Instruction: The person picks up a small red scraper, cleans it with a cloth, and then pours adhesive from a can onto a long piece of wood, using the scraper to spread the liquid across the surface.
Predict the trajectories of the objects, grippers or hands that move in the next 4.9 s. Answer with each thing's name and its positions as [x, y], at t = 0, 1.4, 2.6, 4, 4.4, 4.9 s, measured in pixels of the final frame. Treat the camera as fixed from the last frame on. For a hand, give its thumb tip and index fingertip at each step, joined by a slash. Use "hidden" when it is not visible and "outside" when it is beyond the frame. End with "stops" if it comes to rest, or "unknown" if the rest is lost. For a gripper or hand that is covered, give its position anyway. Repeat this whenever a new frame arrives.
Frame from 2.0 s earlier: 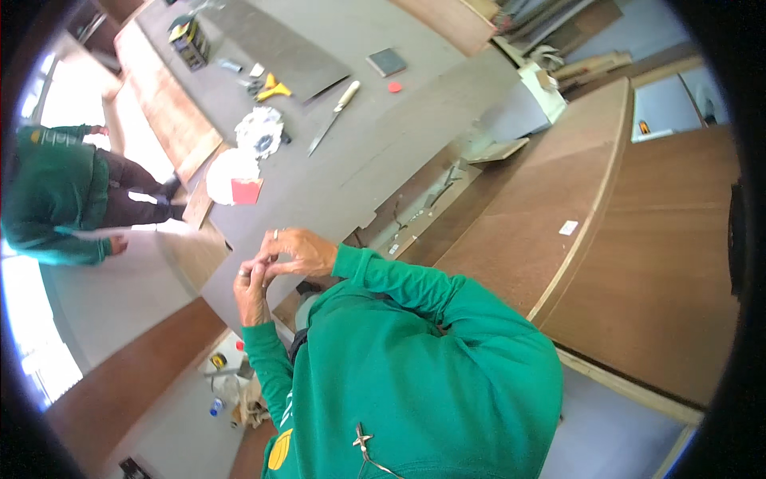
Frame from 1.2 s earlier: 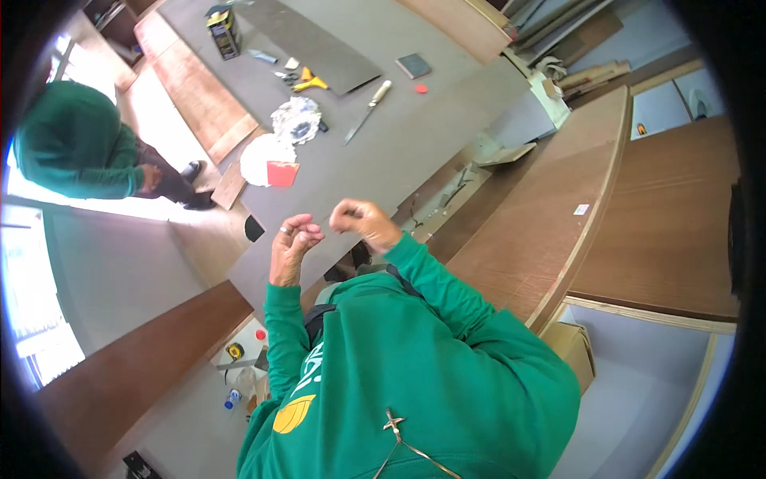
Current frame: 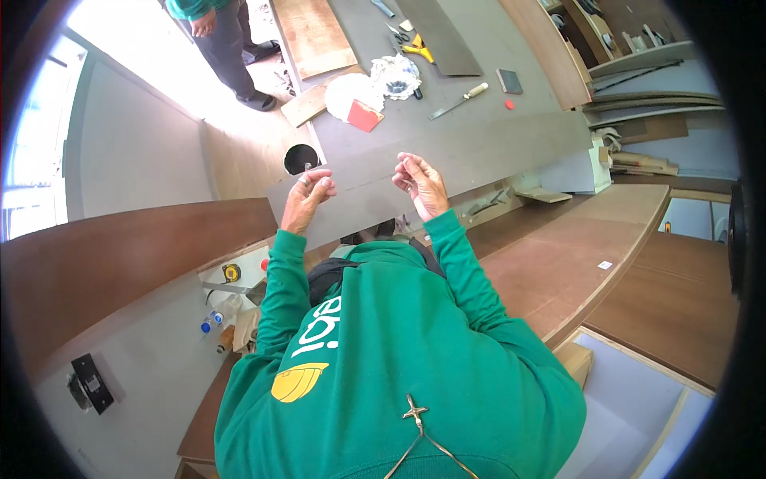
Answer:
small red scraper: [364, 116] [364, 116] [362, 118] [382, 174] [391, 173] [415, 180]
left hand: [326, 180]/[329, 175] [324, 210]/[322, 210] [365, 131]/[340, 120] [378, 177]/[372, 171] [390, 173]/[380, 170] [411, 181]/[405, 175]
right hand: [412, 159]/[400, 160] [395, 87]/[411, 90] [443, 109]/[444, 116] [469, 156]/[466, 160] [457, 155]/[449, 151] [479, 156]/[479, 164]

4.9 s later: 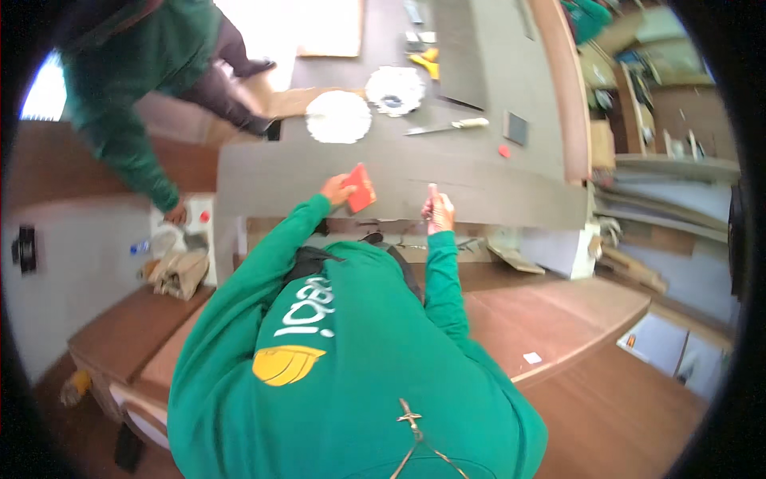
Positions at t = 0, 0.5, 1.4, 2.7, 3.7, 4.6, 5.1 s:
small red scraper: [359, 189] [388, 194] [403, 173] [377, 142] [367, 153] [422, 126] [456, 138]
left hand: [355, 189]/[354, 181] [389, 196]/[387, 191] [397, 171]/[398, 164] [371, 147]/[363, 135] [358, 156]/[354, 146] [409, 122]/[406, 111] [491, 172]/[492, 169]
right hand: [432, 188]/[430, 196] [469, 197]/[470, 186] [488, 208]/[470, 189] [480, 190]/[474, 183] [465, 170]/[458, 162] [469, 171]/[465, 163] [521, 187]/[483, 145]

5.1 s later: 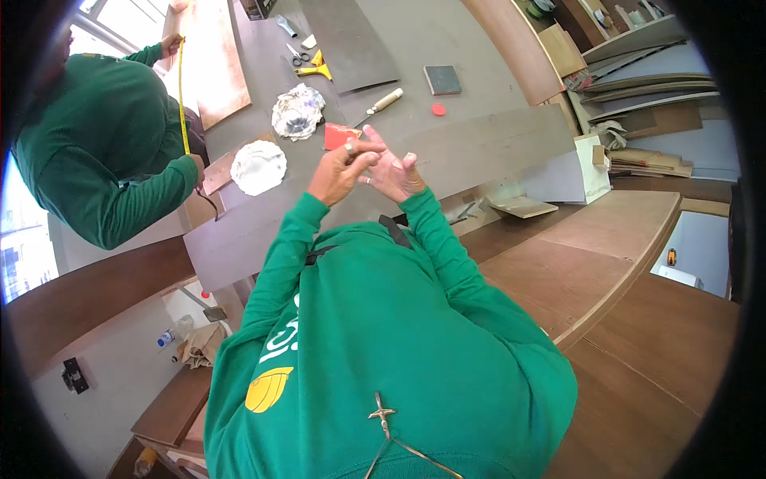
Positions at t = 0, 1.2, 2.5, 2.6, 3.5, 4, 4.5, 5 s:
white cloth with dark stains: [298, 111] [298, 111] [319, 130] [318, 138] [346, 154] [347, 194] [341, 187] [346, 192]
left hand: [374, 158]/[379, 153] [324, 150]/[327, 153] [307, 115]/[313, 117] [311, 127]/[319, 131] [330, 168]/[346, 142] [324, 184]/[343, 161] [327, 191]/[332, 165] [333, 177]/[321, 162]
right hand: [415, 156]/[368, 130] [392, 180]/[373, 151] [306, 124]/[312, 99] [311, 124]/[314, 110] [347, 122]/[341, 117] [342, 157]/[335, 140] [341, 159]/[337, 143] [355, 155]/[349, 135]

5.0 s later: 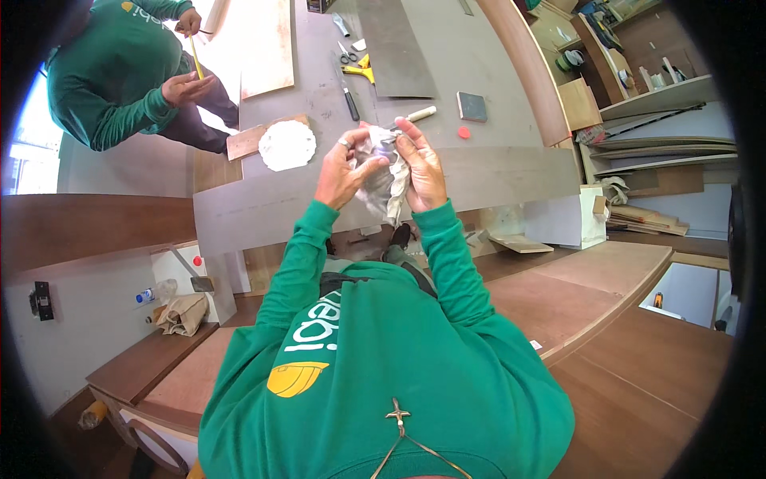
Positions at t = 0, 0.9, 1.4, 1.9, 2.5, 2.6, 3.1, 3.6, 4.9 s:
white cloth with dark stains: [383, 175] [390, 181] [405, 174] [393, 186] [340, 169] [343, 169] [354, 167] [338, 121] [338, 121]
left hand: [380, 153]/[371, 139] [373, 179]/[371, 160] [359, 170]/[362, 164] [357, 169]/[364, 169] [336, 167]/[338, 156] [337, 165]/[337, 154] [347, 158]/[347, 150] [336, 99]/[324, 79] [378, 169]/[384, 160]
right hand: [405, 138]/[401, 122] [416, 145]/[416, 132] [427, 147]/[426, 134] [413, 158]/[411, 146] [426, 152]/[417, 154] [422, 156]/[409, 160] [442, 151]/[438, 172] [432, 150]/[417, 155] [444, 153]/[436, 173]

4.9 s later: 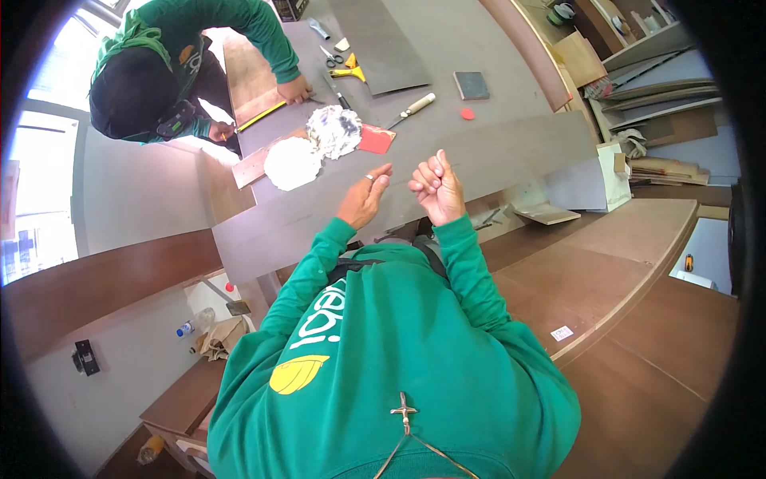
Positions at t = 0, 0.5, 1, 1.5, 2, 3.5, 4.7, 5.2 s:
left hand: [382, 179]/[387, 167] [387, 176]/[394, 162] [410, 174]/[420, 161] [479, 179]/[477, 171] [460, 166]/[453, 167] [413, 123]/[443, 119] [453, 152]/[459, 159] [394, 176]/[399, 178]
right hand: [446, 152]/[441, 174] [447, 157]/[435, 163] [505, 172]/[476, 190] [501, 175]/[453, 156] [467, 165]/[465, 161] [444, 161]/[453, 146] [463, 158]/[464, 151] [470, 137]/[466, 146]

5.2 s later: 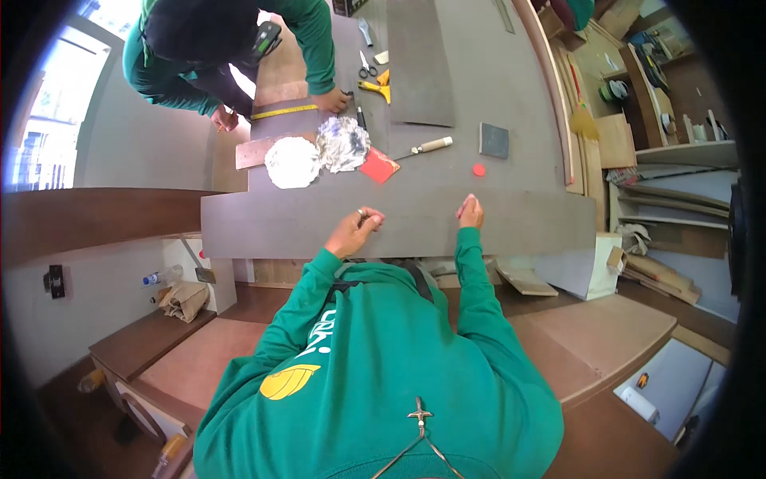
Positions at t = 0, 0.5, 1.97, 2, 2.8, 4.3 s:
black and yellow adhesive can: [348, 6] [348, 6] [348, 6] [348, 6] outside [375, 159]
blue scraper: outside outside outside outside outside [420, 80]
left hand: [376, 218]/[381, 220] [351, 200]/[355, 200] [360, 8]/[338, 9] [363, 4]/[336, 5] outside [395, 180]/[347, 170]
right hand: [471, 196]/[463, 203] [426, 204]/[422, 207] [472, 94]/[479, 88] [476, 96]/[483, 90] unknown

